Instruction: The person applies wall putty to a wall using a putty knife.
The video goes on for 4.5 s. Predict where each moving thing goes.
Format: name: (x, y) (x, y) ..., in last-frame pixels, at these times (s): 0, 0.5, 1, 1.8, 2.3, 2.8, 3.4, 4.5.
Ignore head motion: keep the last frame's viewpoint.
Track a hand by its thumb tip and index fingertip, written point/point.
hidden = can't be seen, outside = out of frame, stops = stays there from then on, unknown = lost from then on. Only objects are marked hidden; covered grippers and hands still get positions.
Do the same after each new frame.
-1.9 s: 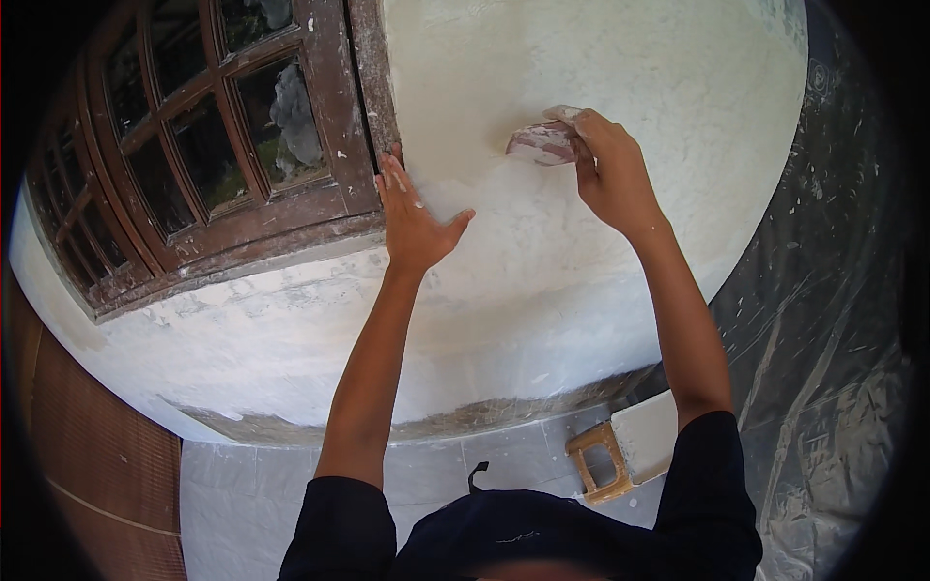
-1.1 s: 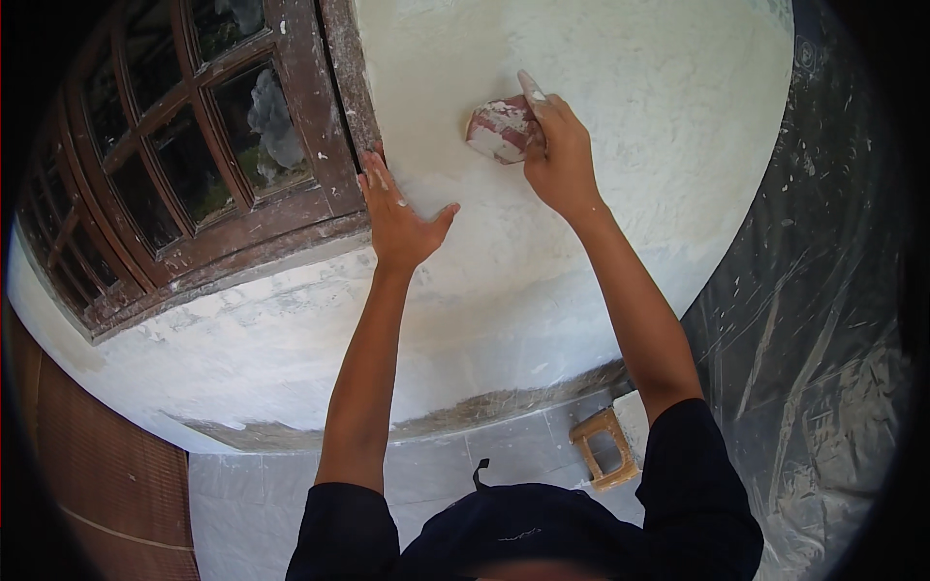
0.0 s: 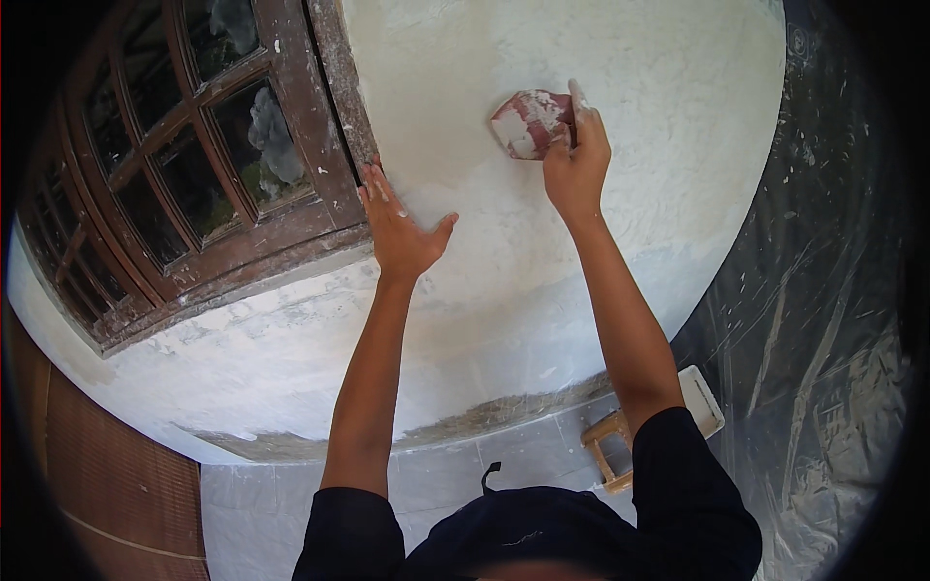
red putty knife: (535, 123) (545, 100) (485, 124) (553, 108) (532, 123) (520, 134) (517, 141) (561, 99)
right hand: (560, 139)/(564, 88) (561, 121)/(560, 69) (528, 123)/(514, 75) (566, 126)/(575, 83) (563, 139)/(573, 95) (560, 147)/(571, 105) (550, 155)/(552, 112) (574, 118)/(582, 79)

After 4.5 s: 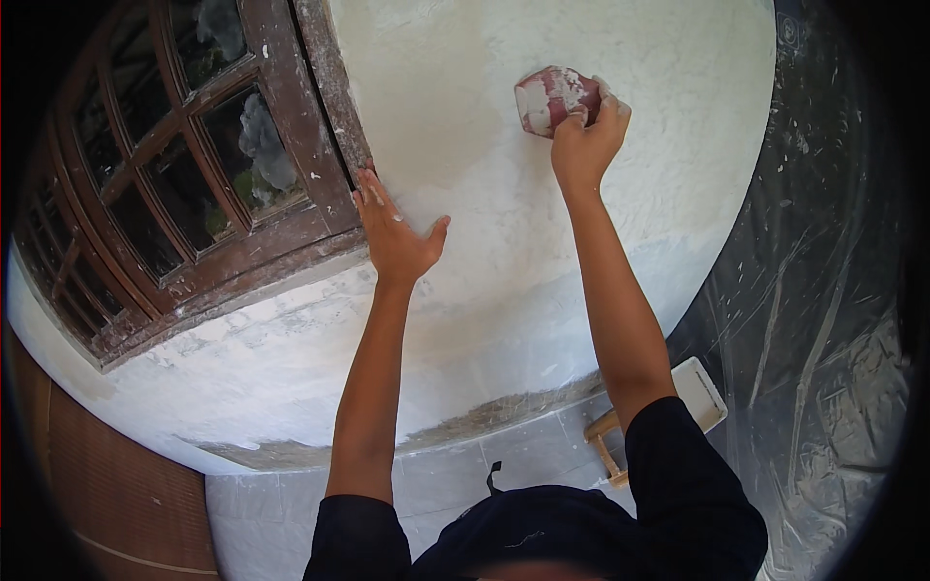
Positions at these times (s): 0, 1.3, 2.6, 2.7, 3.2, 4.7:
red putty knife: (557, 100) (487, 132) (541, 109) (527, 114) (534, 137) (546, 123)
right hand: (570, 118)/(577, 80) (517, 141)/(512, 105) (544, 125)/(546, 91) (537, 128)/(537, 95) (544, 153)/(559, 132) (554, 136)/(566, 112)

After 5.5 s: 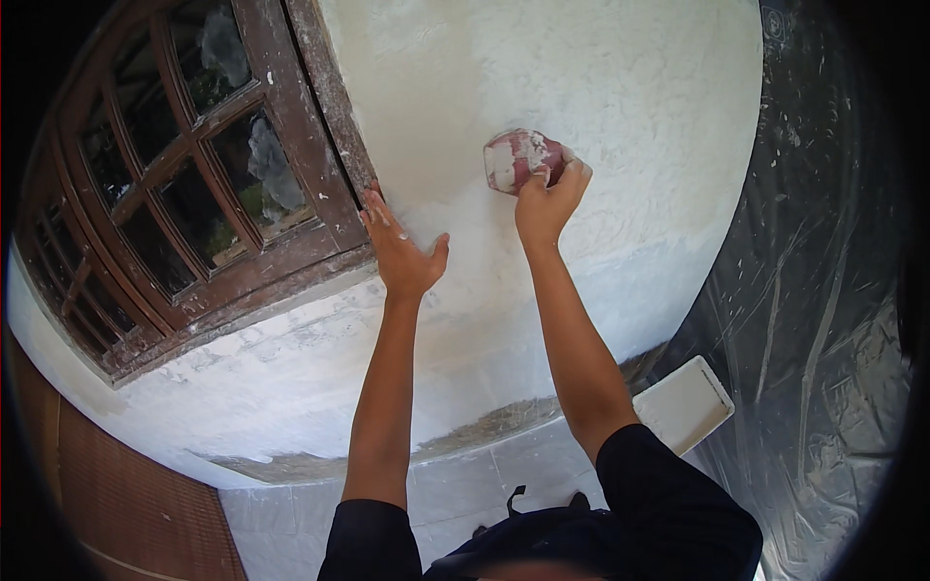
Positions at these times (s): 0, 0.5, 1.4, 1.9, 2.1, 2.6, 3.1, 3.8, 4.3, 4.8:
red putty knife: (523, 160) (482, 178) (499, 171) (544, 158) (511, 163) (625, 262) (685, 373) (681, 447) (679, 462) (683, 457)
right hand: (534, 174)/(547, 150) (516, 186)/(528, 163) (531, 180)/(544, 156) (549, 172)/(564, 153) (537, 172)/(549, 148) (638, 267)/(644, 255) (694, 376)/(698, 369) (692, 449)/(694, 446) (683, 461)/(688, 470) (679, 460)/(691, 464)

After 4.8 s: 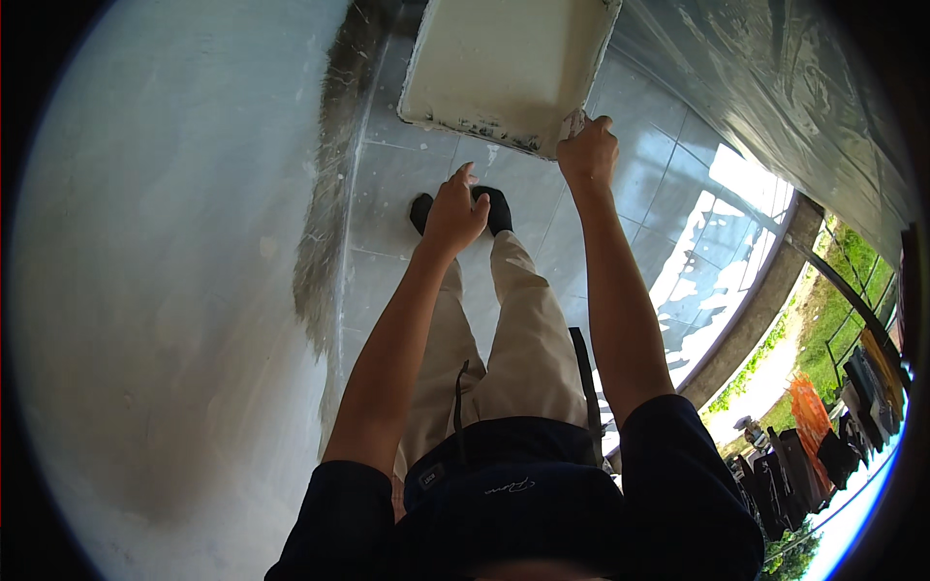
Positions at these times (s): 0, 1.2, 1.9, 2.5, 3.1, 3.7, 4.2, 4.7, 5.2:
red putty knife: (574, 128) (561, 136) (545, 108) (542, 121) (548, 120) (552, 108) (545, 116) stops
left hand: (484, 197)/(469, 164) (506, 184)/(471, 149) (500, 193)/(466, 157) (524, 176)/(485, 138) stops
right hand: (571, 139)/(595, 132) (575, 134)/(593, 139) (562, 100)/(550, 88) (553, 107)/(541, 87) (569, 113)/(549, 91) (569, 96)/(558, 78) (554, 107)/(544, 85) (561, 100)/(547, 83) (562, 100)/(554, 84)

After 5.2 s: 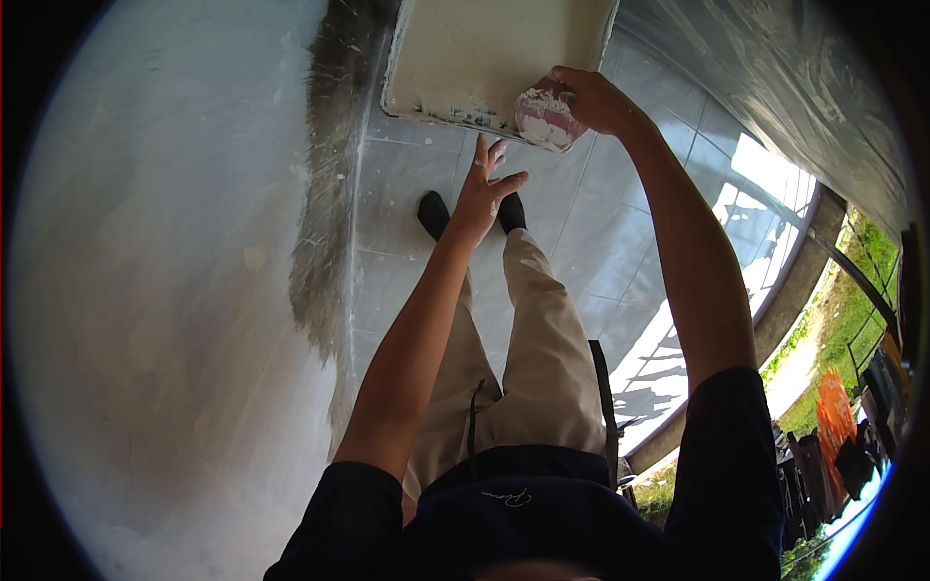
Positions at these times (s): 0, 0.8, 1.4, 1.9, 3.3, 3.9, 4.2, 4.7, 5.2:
red putty knife: (549, 115) (392, 57) (58, 373) hidden hidden hidden hidden hidden hidden
left hand: (522, 177)/(479, 136) (357, 154)/(323, 124) (156, 409)/(127, 364) (159, 544)/(128, 527) unknown
right hand: (558, 96)/(549, 79) (427, 44)/(415, 30) (71, 368)/(37, 336) unknown

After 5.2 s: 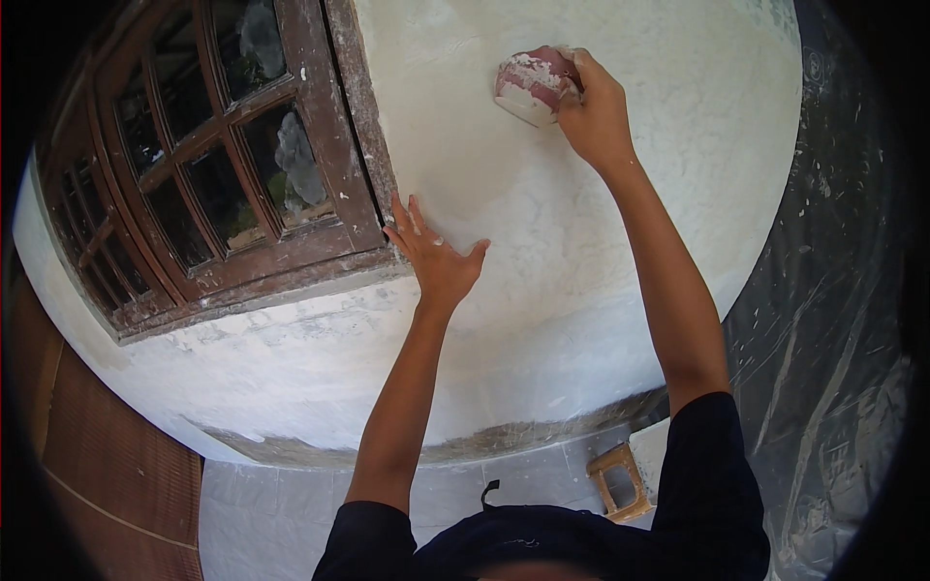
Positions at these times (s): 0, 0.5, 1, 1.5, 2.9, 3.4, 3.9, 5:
red putty knife: (535, 84) (514, 145) (524, 131) (553, 85) (508, 149) (528, 131) (563, 117) (522, 127)
right hand: (549, 109)/(533, 74) (552, 140)/(540, 109) (560, 136)/(557, 107) (568, 104)/(563, 70) (549, 147)/(539, 117) (573, 126)/(563, 98) (580, 130)/(580, 104) (553, 125)/(541, 97)

